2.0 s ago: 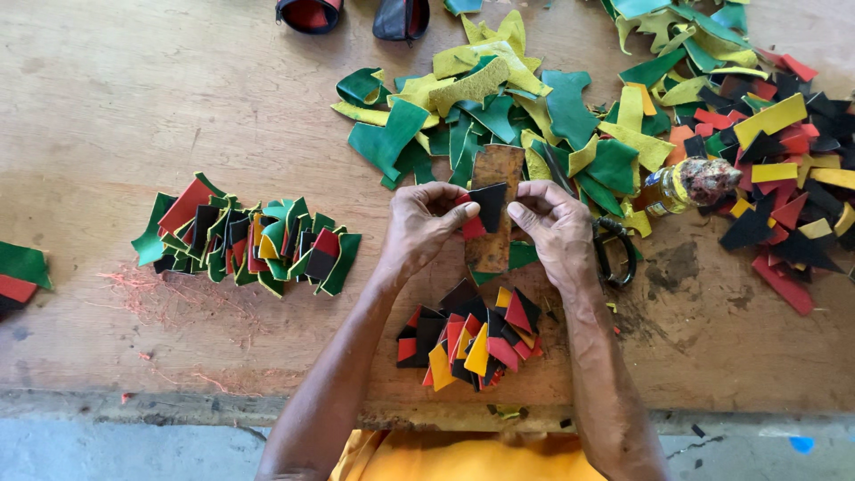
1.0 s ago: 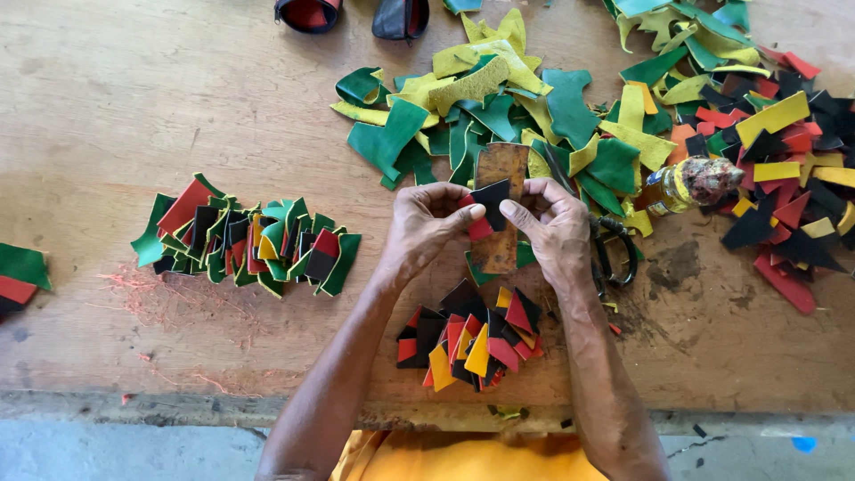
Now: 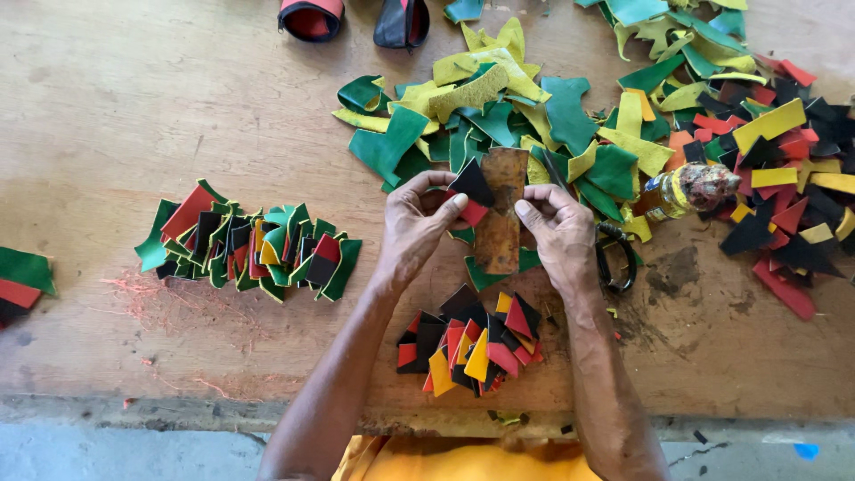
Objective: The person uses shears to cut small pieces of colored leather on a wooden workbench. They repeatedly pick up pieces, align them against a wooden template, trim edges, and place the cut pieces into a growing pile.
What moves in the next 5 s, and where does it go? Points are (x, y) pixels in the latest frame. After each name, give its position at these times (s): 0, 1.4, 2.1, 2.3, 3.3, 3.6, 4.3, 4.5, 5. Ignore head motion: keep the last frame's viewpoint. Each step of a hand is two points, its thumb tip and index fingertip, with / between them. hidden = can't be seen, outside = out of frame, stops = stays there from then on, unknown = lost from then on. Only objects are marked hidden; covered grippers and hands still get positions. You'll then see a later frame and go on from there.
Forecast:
black and red leather patch: (472, 191) (483, 203) (484, 214) (484, 214) (484, 218) (484, 217) (482, 208) (481, 207) (484, 215)
left hand: (465, 195)/(463, 183) (476, 211)/(473, 193) (478, 218)/(465, 186) stops

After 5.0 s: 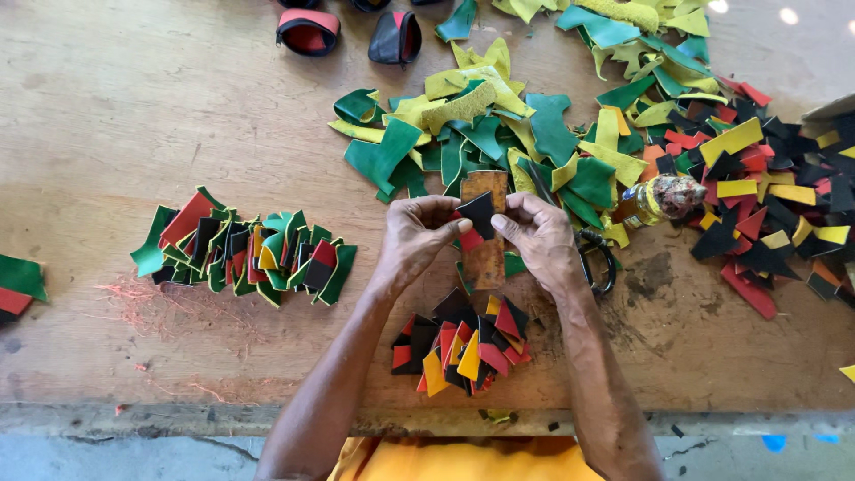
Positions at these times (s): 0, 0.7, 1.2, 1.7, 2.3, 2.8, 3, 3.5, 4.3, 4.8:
rectangular brown template: (484, 230) (485, 232) (474, 227) (432, 196) (414, 194) (423, 205) (434, 222) (396, 187) (380, 185) (385, 184)
black and red leather patch: (476, 220) (474, 223) (464, 219) (417, 190) (403, 186) (412, 196) (427, 210) (385, 180) (372, 178) (380, 179)
tapered green leather strip: (512, 266) (512, 266) (512, 266) (512, 266) (512, 266) (512, 266) (512, 266) (512, 266) (469, 282) (492, 283)
left hand: (466, 224)/(461, 205) (469, 225)/(466, 209) (466, 220)/(460, 211) (421, 189)/(410, 177) (408, 185)/(399, 171) (418, 193)/(410, 179) (431, 203)/(427, 192) (386, 177)/(381, 166) (370, 177)/(369, 164) (379, 178)/(375, 166)
right hand: (496, 221)/(498, 204) (490, 228)/(494, 208) (568, 206)/(561, 198) (540, 238)/(548, 231) (550, 228)/(565, 206) (480, 177)/(502, 161) (465, 219)/(495, 184) (493, 190)/(509, 158) (446, 251)/(458, 220) (493, 212)/(520, 170)

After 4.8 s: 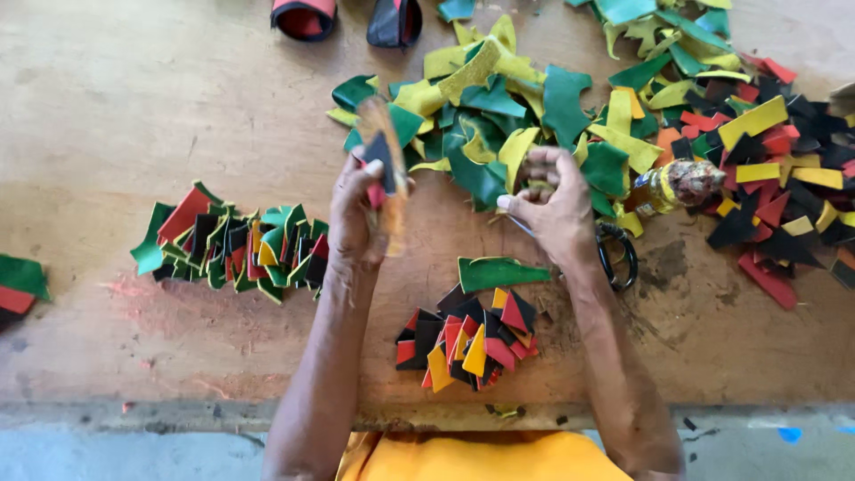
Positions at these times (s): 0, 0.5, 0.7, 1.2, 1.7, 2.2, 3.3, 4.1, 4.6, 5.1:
rectangular brown template: (383, 174) (432, 192) (427, 192) (445, 200) (454, 205) (458, 207) (462, 207) stops
black and red leather patch: (378, 168) (420, 184) (415, 183) (432, 191) (442, 195) (446, 198) stops
large notched green leather piece: (476, 171) (476, 171) (485, 195) (505, 187) (505, 189) (503, 189) (509, 188) stops
left hand: (377, 167)/(373, 154) (426, 178)/(419, 169) (425, 178)/(417, 167) (442, 188)/(435, 174) (449, 194)/(443, 179) (452, 197)/(447, 182) stops
right hand: (500, 201)/(529, 155) (488, 197)/(490, 164) (494, 195)/(505, 183) (512, 205)/(515, 172) (502, 212)/(511, 171) (507, 206)/(502, 170) (518, 199)/(505, 174) (501, 205)/(504, 175) (502, 206)/(505, 174) (522, 191)/(508, 173)

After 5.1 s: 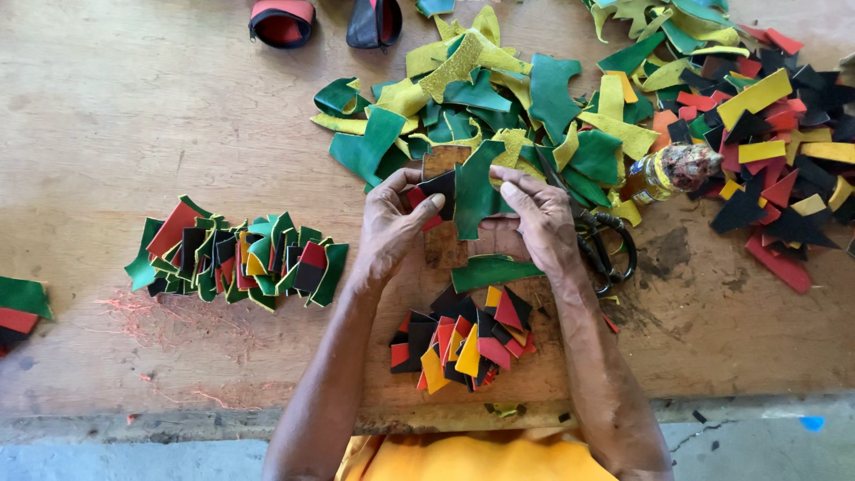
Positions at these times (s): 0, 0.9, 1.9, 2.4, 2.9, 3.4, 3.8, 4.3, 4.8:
rectangular brown template: (445, 206) (445, 227) (449, 273) (449, 273) (449, 273) hidden hidden hidden hidden
black and red leather patch: (433, 198) (431, 221) (436, 233) hidden hidden hidden hidden hidden hidden
large black-handled shears: (584, 227) (584, 227) (542, 270) (524, 282) (528, 284) (529, 283) (533, 281) (533, 280) (531, 274)
large notched green leather piece: (476, 188) (475, 216) (461, 159) (481, 129) (490, 132) (493, 131) (496, 129) (504, 131) (505, 131)
left hand: (443, 198)/(438, 181) (469, 212)/(467, 184) (471, 177)/(450, 150) (492, 168)/(493, 133) (506, 177)/(500, 129) (515, 179)/(505, 128) (515, 178)/(507, 127) (520, 182)/(515, 130) (523, 182)/(518, 129)
right hand: (507, 187)/(493, 169) (513, 221)/(522, 196) (520, 294)/(528, 277) (502, 304)/(509, 282) (499, 300)/(516, 283) (500, 294)/(518, 284) (503, 287)/(518, 279) (509, 284)/(515, 284) (503, 280)/(509, 281)

